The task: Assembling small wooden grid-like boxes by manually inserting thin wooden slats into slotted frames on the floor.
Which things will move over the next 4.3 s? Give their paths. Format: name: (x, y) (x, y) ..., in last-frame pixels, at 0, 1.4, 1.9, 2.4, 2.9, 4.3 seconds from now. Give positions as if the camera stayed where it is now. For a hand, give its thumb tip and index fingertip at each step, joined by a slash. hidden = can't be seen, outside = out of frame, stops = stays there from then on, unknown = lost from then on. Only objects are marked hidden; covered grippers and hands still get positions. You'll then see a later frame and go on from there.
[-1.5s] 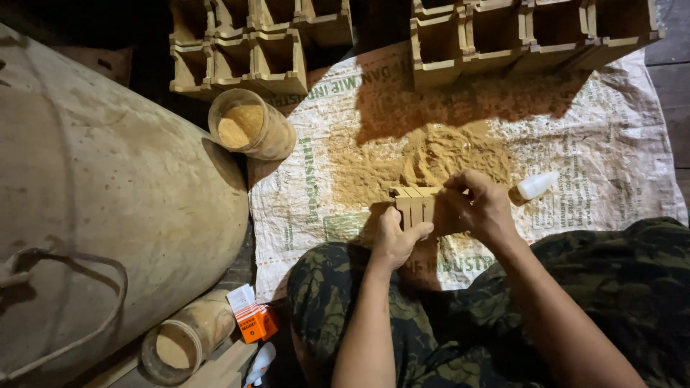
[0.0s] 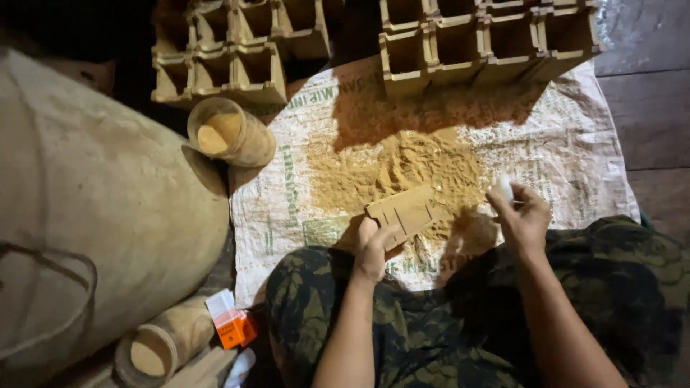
small slotted wooden box: (401, 214) (423, 236) stops
white plastic glue bottle: (503, 192) (424, 255) (415, 258) (415, 258) (416, 258) (433, 253)
left hand: (401, 222)/(389, 211) (366, 235)/(408, 254) (366, 233)/(415, 242) (369, 238)/(415, 243) (365, 233)/(413, 242) (367, 236)/(395, 256)
right hand: (485, 192)/(504, 187) (429, 252)/(430, 245) (426, 249)/(421, 248) (424, 252)/(419, 249) (425, 254)/(419, 249) (439, 249)/(438, 246)

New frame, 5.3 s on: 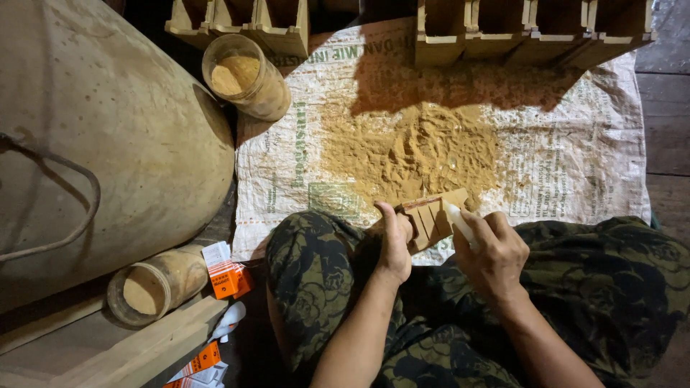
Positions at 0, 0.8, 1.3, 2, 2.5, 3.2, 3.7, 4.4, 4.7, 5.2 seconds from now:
small slotted wooden box: (433, 219) (435, 219) (434, 218) (377, 168) (356, 165) (397, 193) (405, 195) (415, 210) (411, 206) (392, 180)
white plastic glue bottle: (461, 224) (473, 221) (479, 217) (508, 186) (506, 187) (522, 175) stops
left hand: (375, 203)/(397, 234) (376, 204)/(396, 235) (374, 204)/(396, 236) (384, 201)/(366, 179) (363, 191)/(351, 177) (366, 195)/(370, 183) (346, 185)/(374, 186) (343, 194)/(360, 224) (348, 193)/(360, 222) (370, 179)/(372, 182)
right hand: (461, 222)/(463, 216) (471, 218)/(474, 213) (479, 218)/(480, 213) (502, 191)/(520, 186) (509, 201)/(517, 181) (434, 220)/(439, 195) (433, 216)/(441, 211) (473, 185)/(460, 218) (452, 198)/(444, 203) (452, 180)/(455, 169)

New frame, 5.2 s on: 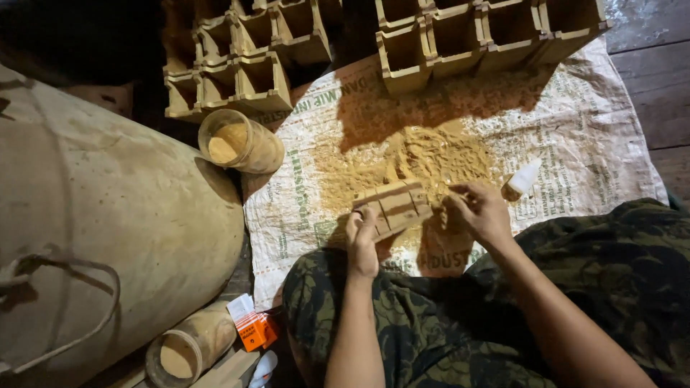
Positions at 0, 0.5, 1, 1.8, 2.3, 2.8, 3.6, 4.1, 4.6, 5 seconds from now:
left hand: (370, 213)/(374, 214) (349, 209)/(350, 205) (360, 207)/(362, 200) (363, 211)/(365, 200) (370, 211)/(377, 198) (366, 210)/(371, 199) (354, 213)/(378, 210) (352, 205)/(371, 219) (360, 212)/(369, 201) (361, 207)/(373, 225)
right hand: (450, 198)/(450, 187) (424, 198)/(422, 199) (425, 221)/(425, 213) (430, 224)/(432, 207) (425, 230)/(432, 209) (430, 233)/(434, 209) (445, 197)/(448, 188) (435, 217)/(432, 203) (424, 217)/(424, 212) (426, 225)/(435, 199)

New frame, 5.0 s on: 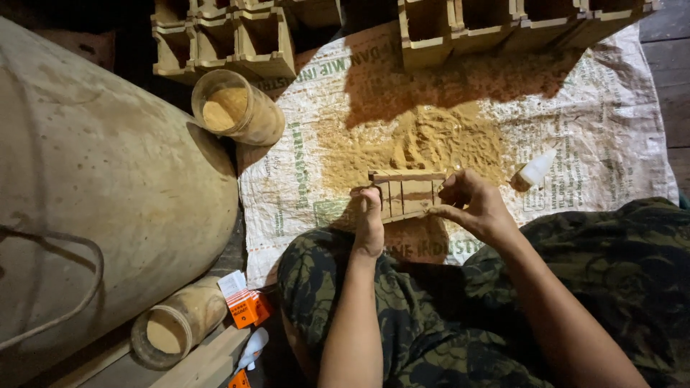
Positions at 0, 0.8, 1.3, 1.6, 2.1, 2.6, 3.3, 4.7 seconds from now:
small slotted wooden box: (408, 195) (414, 197) (415, 198) (415, 198) (416, 199) (389, 182) (411, 188) (412, 187)
left hand: (366, 190)/(377, 209) (367, 194)/(384, 184) (372, 192)/(393, 195) (374, 193)/(390, 184) (387, 191)/(392, 203) (342, 192)/(357, 173) (365, 188)/(391, 187) (364, 191)/(394, 184)
right hand: (435, 214)/(447, 188) (438, 204)/(446, 188) (426, 220)/(441, 197) (423, 206)/(443, 191) (421, 206)/(443, 189) (474, 195)/(472, 180) (428, 208)/(432, 207) (462, 181)/(468, 175)

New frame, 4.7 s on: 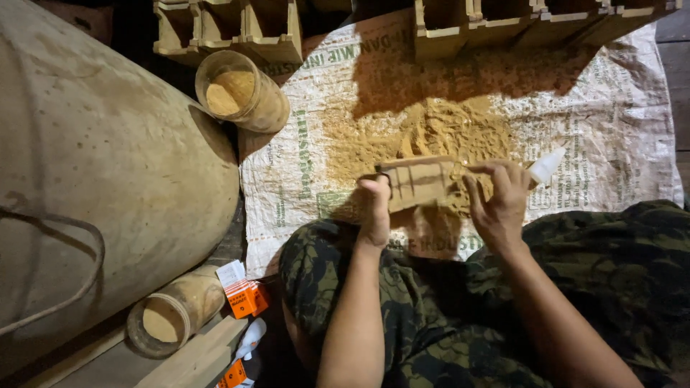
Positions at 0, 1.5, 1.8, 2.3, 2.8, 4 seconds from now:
left hand: (368, 184)/(397, 178) (383, 186)/(392, 207) (378, 194)/(401, 181) (377, 191)/(401, 194) (373, 192)/(394, 178) (358, 186)/(383, 169)
right hand: (468, 177)/(476, 172) (421, 196)/(435, 184) (410, 206)/(432, 186) (411, 207)/(428, 187) (432, 206)/(454, 185) (465, 197)/(468, 194)

